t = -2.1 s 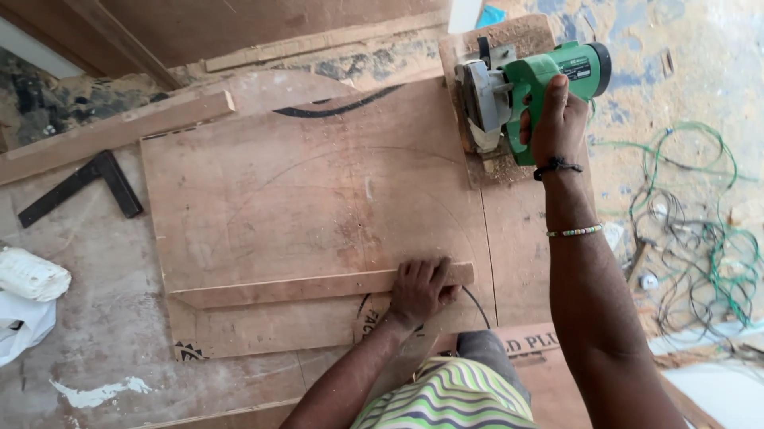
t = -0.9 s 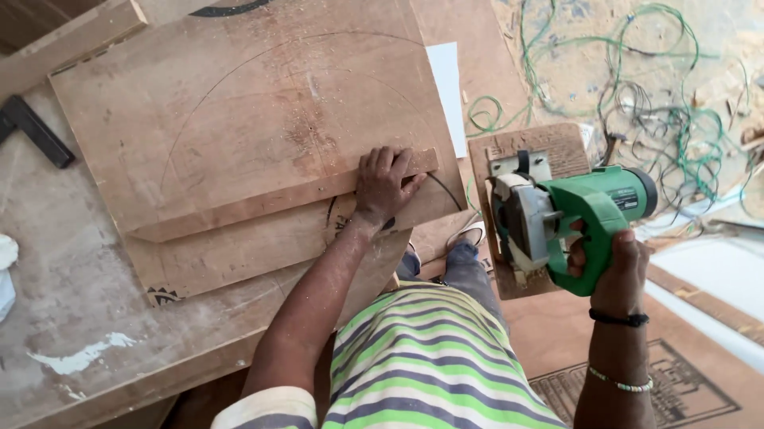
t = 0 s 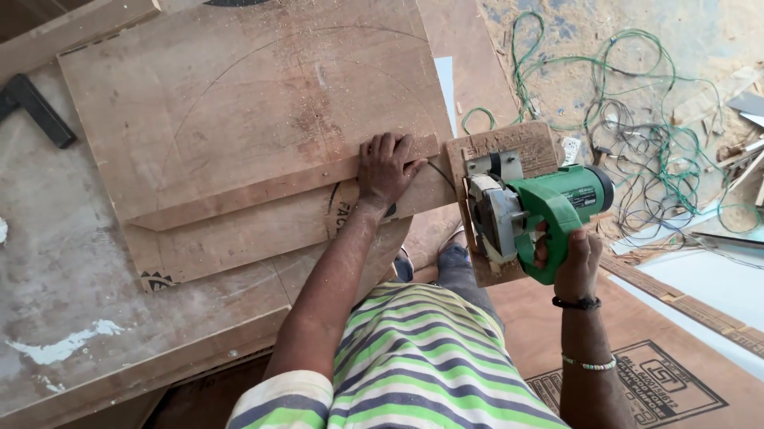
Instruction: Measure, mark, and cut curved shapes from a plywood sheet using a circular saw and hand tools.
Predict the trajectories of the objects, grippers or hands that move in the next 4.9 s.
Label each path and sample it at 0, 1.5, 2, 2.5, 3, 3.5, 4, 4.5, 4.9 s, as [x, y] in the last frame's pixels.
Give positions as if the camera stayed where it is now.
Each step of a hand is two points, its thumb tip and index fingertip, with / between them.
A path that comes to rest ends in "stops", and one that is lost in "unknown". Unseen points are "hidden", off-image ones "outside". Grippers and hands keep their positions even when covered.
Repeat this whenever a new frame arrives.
green circular saw: [535, 211] [527, 199] [521, 165] [506, 110] [552, 201] [539, 229] [529, 220] [530, 216] [527, 204]
right hand: [583, 227]/[544, 226] [571, 227]/[532, 224] [564, 190]/[527, 193] [547, 119]/[514, 134] [604, 221]/[559, 221] [588, 262]/[547, 255] [579, 253]/[537, 246] [576, 253]/[537, 244] [569, 239]/[532, 235]

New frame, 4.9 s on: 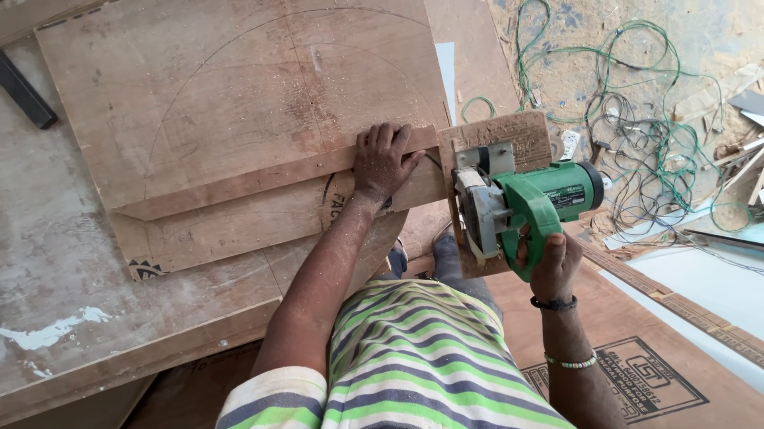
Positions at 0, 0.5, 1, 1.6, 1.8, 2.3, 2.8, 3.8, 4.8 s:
green circular saw: [521, 200] [517, 184] [508, 152] [502, 60] [501, 16] outside outside [596, 175] [622, 193]
wooden batten with pointed end: [275, 175] [276, 178] [271, 185] [273, 187] [272, 183] [270, 184] [265, 174] [285, 204] [264, 190]
thin plywood offcut strip: hidden hidden hidden hidden hidden hidden hidden [425, 75] [432, 48]
left hand: [425, 155]/[407, 127] [423, 159]/[405, 130] [418, 164]/[404, 137] [420, 166]/[406, 136] [421, 167]/[407, 137] [423, 170]/[410, 140] [421, 174]/[408, 143] [418, 171]/[396, 144] [459, 120]/[444, 111]
right hand: [561, 237]/[524, 231] [556, 218]/[519, 213] [546, 178]/[510, 180] [539, 76]/[501, 91] [543, 23]/[500, 49] outside outside [666, 163]/[618, 175] [702, 197]/[646, 193]

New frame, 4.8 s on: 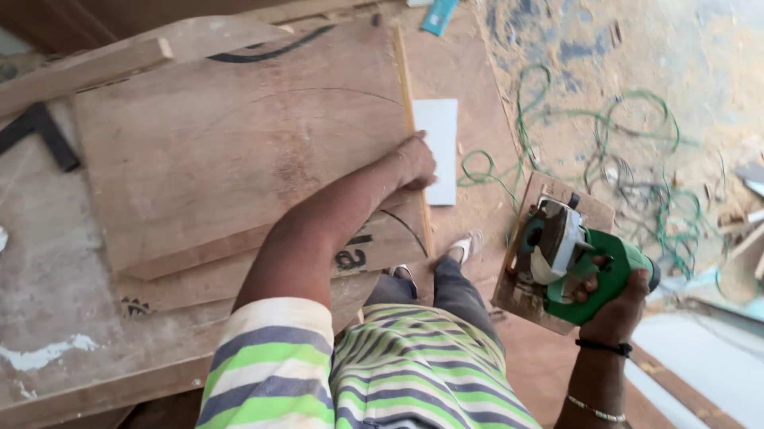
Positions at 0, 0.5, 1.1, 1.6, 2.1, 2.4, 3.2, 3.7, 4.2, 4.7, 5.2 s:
green circular saw: [575, 260] [584, 264] [498, 229] [461, 228] [455, 231] [453, 227] [447, 208] [433, 183] [410, 138] [385, 83] [343, 2]
plywood sheet with pencilled arc: [253, 167] [253, 167] [233, 179] [228, 182] [216, 182] stops
wooden batten with pointed end: [245, 242] [245, 242] [243, 242] [243, 245] [247, 249] [246, 250] [251, 257] [248, 257] stops
thin plywood offcut strip: [408, 119] [441, 93] [396, 81] stops
left hand: [432, 182]/[420, 172] [443, 105]/[424, 85] [371, 217]/[354, 189] [374, 220]/[359, 191] [378, 221]/[365, 196] [380, 223]/[365, 196] [381, 225]/[366, 200] [377, 223]/[366, 196] [373, 221]/[363, 194] [374, 219]/[361, 191] [368, 217]/[354, 190]
right hand: [646, 270]/[598, 261] [640, 274]/[596, 268] [544, 229]/[511, 232] [500, 240]/[474, 241] [485, 259]/[465, 256] [484, 257]/[465, 254] [479, 241]/[461, 236] [464, 213]/[449, 210] [435, 159]/[427, 165] [411, 86]/[403, 104] outside/[361, 16]

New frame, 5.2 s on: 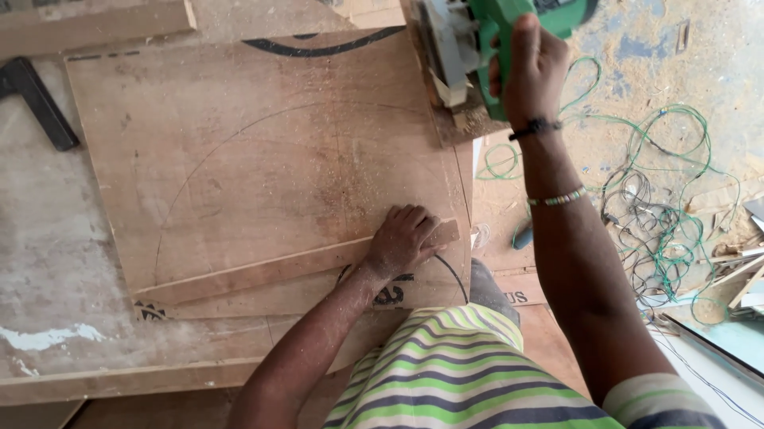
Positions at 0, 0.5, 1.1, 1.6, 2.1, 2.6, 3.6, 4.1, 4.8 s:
green circular saw: [489, 36] [530, 36] [629, 293] [606, 309] [576, 289] [522, 275] [569, 288] [551, 248] [554, 262]
plywood sheet with pencilled arc: [275, 176] [275, 176] [275, 176] [238, 187] [272, 197] [259, 201] [272, 197] stops
wooden batten with pointed end: [296, 265] [289, 269] [250, 268] [250, 268] [250, 268] [270, 266] [294, 322] stops
left hand: [442, 252]/[433, 223] [438, 257]/[427, 224] [371, 186]/[350, 167] [350, 3]/[337, 42] [414, 163]/[395, 131] [406, 253]/[389, 221] [592, 211]/[550, 179] [567, 226]/[523, 190] [544, 219]/[511, 186]
right hand: [531, 22]/[497, 50] outside/[573, 9] [697, 275]/[661, 280] [676, 318]/[645, 310] [664, 312]/[603, 301] [585, 295]/[543, 283] [598, 352]/[564, 318] [570, 297]/[544, 278] [584, 281]/[550, 274]

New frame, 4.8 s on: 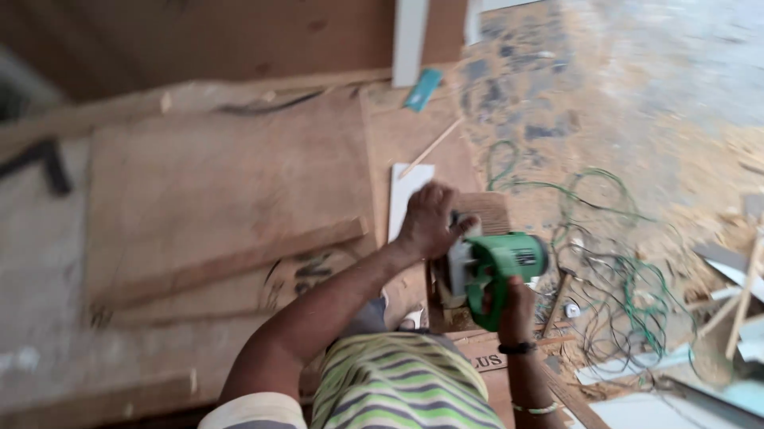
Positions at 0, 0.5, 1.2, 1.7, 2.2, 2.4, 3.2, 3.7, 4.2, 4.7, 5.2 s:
green circular saw: [487, 262] [447, 267] [439, 260] [432, 237] [424, 220] [423, 211] [400, 158] [370, 111] [349, 72] [503, 164] [573, 260]
plywood sheet with pencilled arc: [233, 209] [234, 215] [227, 213] [227, 213] [227, 213] [227, 213] [227, 213] [227, 213] [227, 213] [227, 213] [209, 178]
wooden batten with pointed end: [233, 265] [224, 273] [225, 275] [229, 283] [231, 286] [232, 287] [236, 284] [237, 284] [239, 295] [267, 228] [267, 228]
left hand: [467, 220]/[444, 201] [354, 256]/[343, 231] [363, 258]/[353, 232] [363, 260]/[353, 234] [364, 265]/[354, 240] [365, 263]/[355, 239] [367, 268]/[356, 242] [364, 274]/[352, 246] [367, 273]/[355, 246] [303, 145]/[286, 131] [312, 79]/[300, 106]
right hand: [514, 276]/[490, 278] [479, 271]/[459, 275] [464, 275]/[451, 279] [451, 249]/[442, 259] [443, 231]/[437, 242] [443, 224]/[436, 235] [420, 160]/[414, 179] [385, 88]/[384, 110] [391, 8]/[377, 30] [538, 126]/[517, 142] [627, 235]/[598, 246]

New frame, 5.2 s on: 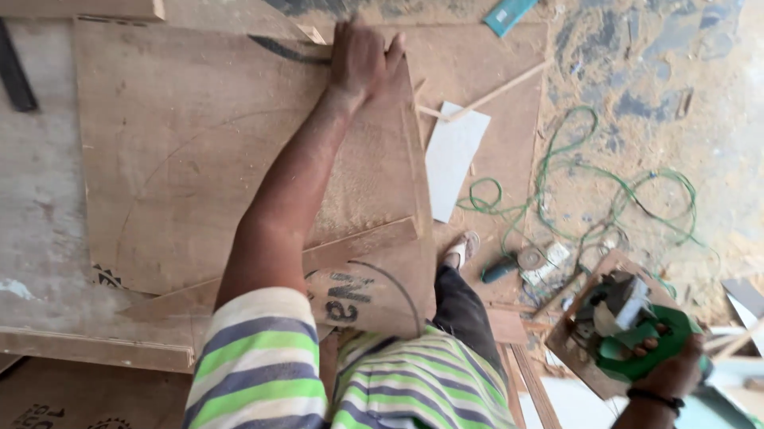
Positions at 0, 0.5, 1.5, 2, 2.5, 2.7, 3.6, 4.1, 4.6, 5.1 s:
green circular saw: [630, 331] [576, 272] [514, 358] [498, 318] [500, 309] [498, 293] [520, 289] [526, 236] [535, 225] [533, 249]
plywood sheet with pencilled arc: [253, 169] [250, 163] [279, 176] [277, 174] [276, 183] [269, 179] [275, 181] [283, 200] stops
wooden batten with pointed end: [316, 256] [316, 256] [285, 255] [280, 250] [276, 257] [269, 252] [278, 263] [297, 291] [295, 292] [293, 283]
left hand: [400, 34]/[371, 62] [414, 62]/[391, 40] [419, 260]/[419, 229] [422, 257]/[421, 224] [420, 255]/[421, 228] [419, 252]/[423, 227] [430, 244]/[433, 224] [437, 231]/[428, 205] [430, 220]/[431, 203] [441, 229]/[427, 202]
right hand: [705, 338]/[663, 328] [672, 300]/[613, 285] [560, 407]/[526, 367] [528, 364]/[500, 338] [531, 350]/[503, 322] [539, 328]/[507, 303] [566, 324]/[529, 301] [578, 253]/[537, 238] [586, 246]/[546, 235] [586, 283]/[547, 265]

